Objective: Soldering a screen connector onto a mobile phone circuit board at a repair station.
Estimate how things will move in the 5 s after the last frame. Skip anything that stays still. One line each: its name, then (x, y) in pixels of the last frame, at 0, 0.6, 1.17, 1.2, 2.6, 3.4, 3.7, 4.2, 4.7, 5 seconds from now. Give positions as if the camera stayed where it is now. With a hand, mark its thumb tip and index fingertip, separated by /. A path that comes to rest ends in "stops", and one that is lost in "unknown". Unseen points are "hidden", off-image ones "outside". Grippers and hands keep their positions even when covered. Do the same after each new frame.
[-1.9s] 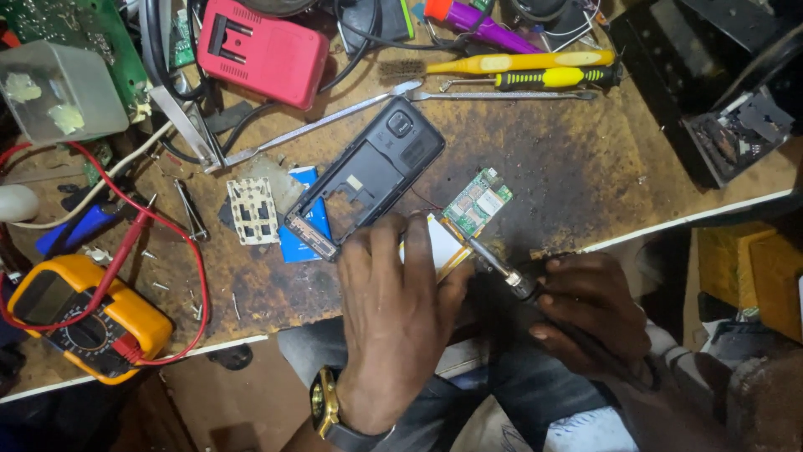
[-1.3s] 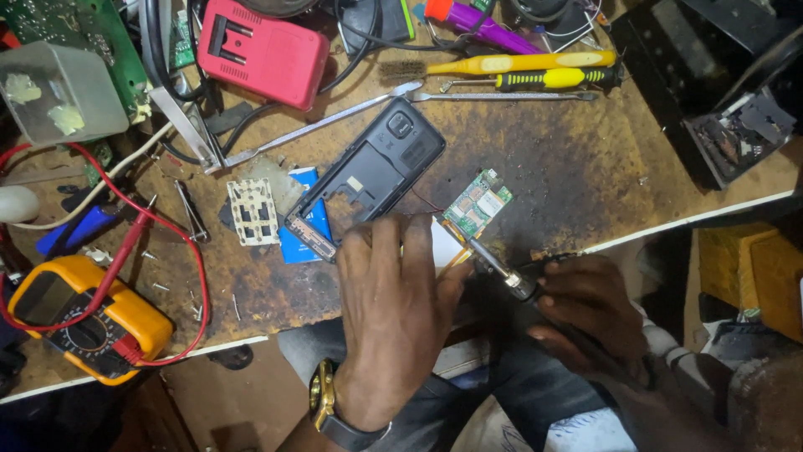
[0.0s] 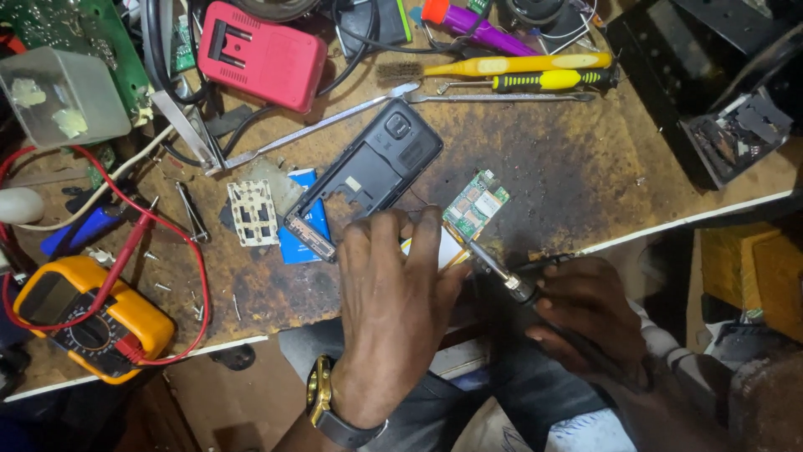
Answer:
black-handled soldering iron: (531, 295) (525, 292) (532, 299) (532, 299) (527, 297) (538, 307) (541, 309) (533, 302) (538, 306) (541, 309)
right hand: (531, 330)/(543, 308) (522, 326)/(537, 305) (528, 330)/(544, 311) (527, 330)/(544, 310) (525, 325)/(538, 310) (532, 336)/(549, 319) (537, 339)/(551, 321) (531, 332)/(546, 316) (532, 334)/(551, 319) (540, 339)/(554, 321)

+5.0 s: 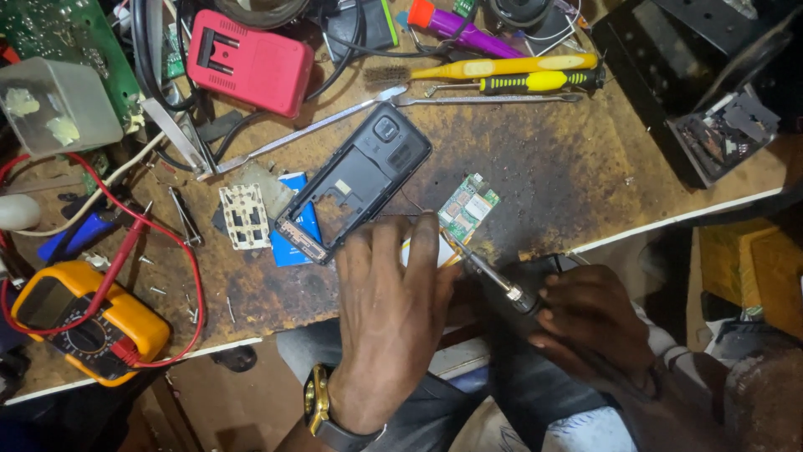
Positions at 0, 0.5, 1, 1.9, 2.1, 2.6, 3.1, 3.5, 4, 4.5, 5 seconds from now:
black-handled soldering iron: (532, 308) (534, 310) (530, 305) (535, 307) (533, 307) (532, 306) (541, 304) (530, 302) (526, 298) (521, 293) (556, 292)
left hand: (448, 266)/(431, 218) (452, 264)/(431, 215) (451, 263)/(428, 215) (451, 264)/(420, 218) (453, 266)/(415, 221) (457, 263)/(414, 227) stops
right hand: (531, 337)/(545, 320) (532, 338)/(547, 319) (524, 335)/(540, 315) (535, 336)/(549, 316) (532, 338)/(546, 316) (525, 337)/(544, 313) (544, 335)/(556, 312) (529, 335)/(543, 308) (529, 331)/(541, 307) (522, 325)/(536, 298) (565, 335)/(580, 296)

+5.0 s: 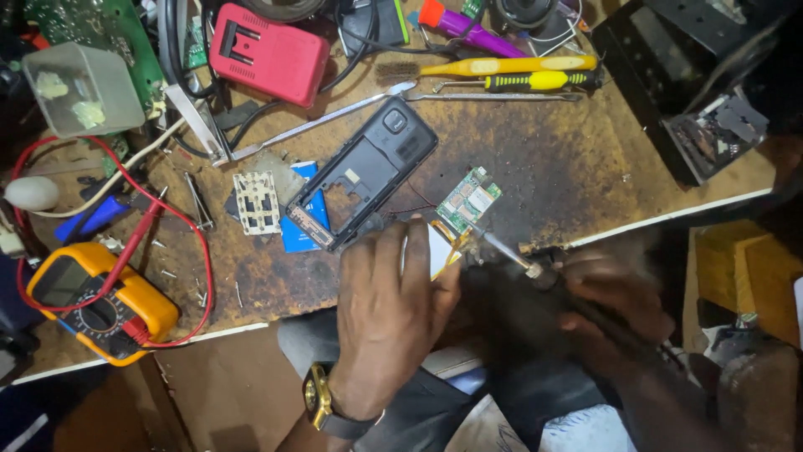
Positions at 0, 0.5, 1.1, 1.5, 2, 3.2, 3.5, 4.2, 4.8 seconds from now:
black-handled soldering iron: (553, 284) (569, 284) (523, 321) (515, 328) (528, 326) (530, 330) (524, 336) (527, 338) (549, 344)
small phone LCD screen with ribbon connector: (435, 251) (415, 278) (403, 312) (404, 312) (404, 314) (405, 315) (408, 316) (412, 321) (413, 330)
left hand: (456, 260)/(417, 220) (430, 303)/(401, 232) (359, 314)/(413, 250) (364, 312)/(418, 253) (367, 315)/(413, 253) (368, 313)/(423, 257) (373, 317)/(428, 257) (380, 316)/(432, 258) (373, 314)/(437, 271)
right hand: (562, 325)/(577, 287) (604, 322)/(591, 274) (542, 361)/(536, 309) (536, 368)/(528, 321) (547, 365)/(548, 318) (549, 366)/(550, 321) (542, 376)/(546, 328) (544, 377)/(549, 330) (554, 375)/(576, 353)

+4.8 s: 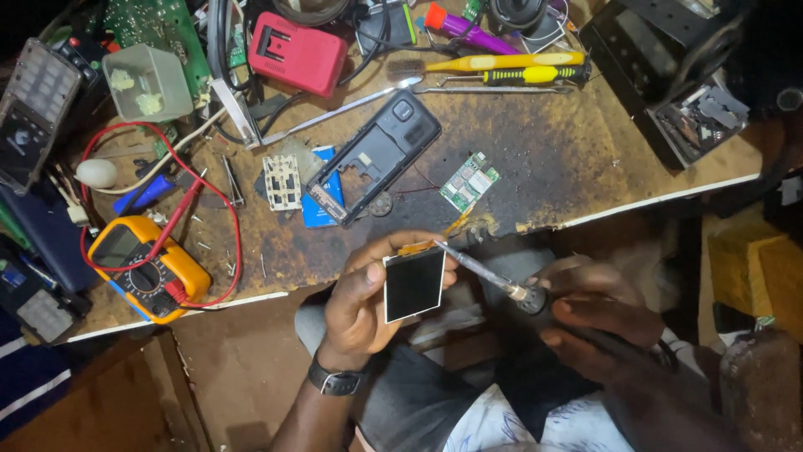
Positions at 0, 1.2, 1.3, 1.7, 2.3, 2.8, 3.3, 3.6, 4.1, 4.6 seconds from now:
black-handled soldering iron: (537, 303) (533, 303) (532, 300) (538, 303) (536, 304) (559, 288) (579, 274) (591, 269) (599, 270) (602, 270)
small phone LCD screen with ribbon connector: (414, 285) (416, 286) (416, 286) (417, 287) (417, 287) (388, 273) (71, 142) (71, 120) (89, 107) (92, 104)
left hand: (380, 265)/(437, 239) (381, 269)/(443, 244) (382, 267)/(440, 243) (382, 266)/(440, 243) (381, 267)/(443, 245) (352, 261)/(412, 231) (93, 141)/(61, 132) (115, 150)/(61, 87) (118, 148)/(77, 72) (110, 139)/(81, 47)
right hand: (542, 333)/(559, 307) (542, 335)/(554, 310) (541, 333)/(553, 306) (549, 334)/(559, 304) (549, 338)/(556, 306) (569, 324)/(578, 290) (587, 305)/(593, 274) (598, 299)/(610, 269) (603, 300)/(616, 272) (608, 299)/(622, 268)

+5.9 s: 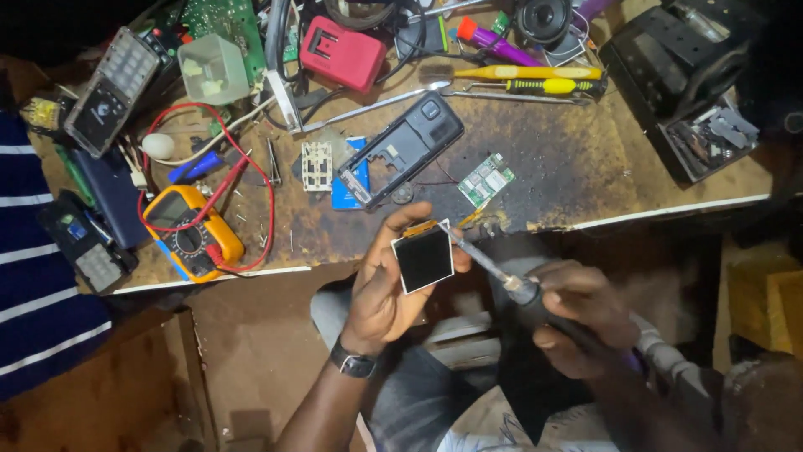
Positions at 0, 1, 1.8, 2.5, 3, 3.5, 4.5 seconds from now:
black-handled soldering iron: (531, 299) (504, 304) (519, 307) (526, 302) (627, 266) (664, 237) (440, 238)
small phone LCD screen with ribbon connector: (423, 257) (414, 270) (418, 272) (422, 278) (414, 271) (390, 252) (374, 243)
left hand: (387, 260)/(428, 213) (376, 273)/(420, 224) (378, 269)/(425, 228) (382, 272)/(433, 233) (379, 273)/(422, 230) (367, 272)/(384, 223) (400, 256)/(362, 213)
right hand: (542, 336)/(553, 295) (510, 336)/(517, 306) (532, 342)/(539, 309) (536, 336)/(546, 306) (663, 295)/(665, 289) (672, 264)/(665, 248) (430, 260)/(417, 255)

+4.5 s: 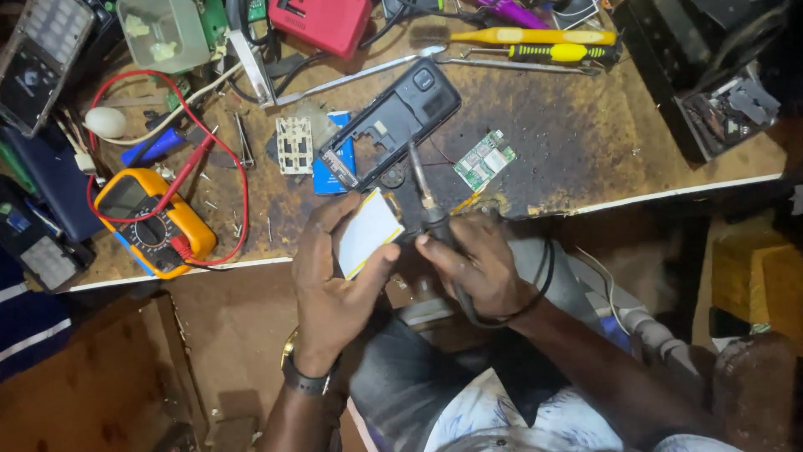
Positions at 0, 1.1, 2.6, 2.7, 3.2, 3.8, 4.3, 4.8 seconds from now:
black-handled soldering iron: (438, 226) (545, 182) (573, 222) (571, 224) (567, 229) (557, 228) stops
small phone LCD screen with ribbon connector: (366, 234) (455, 202) stops
left hand: (395, 247)/(351, 200) (471, 218)/(446, 180) stops
right hand: (428, 249)/(413, 245) (520, 211)/(520, 199) (583, 241)/(590, 214) (583, 243)/(588, 220) (574, 252)/(581, 221) (560, 254)/(568, 224) (562, 261)/(564, 224) (558, 253)/(564, 225)

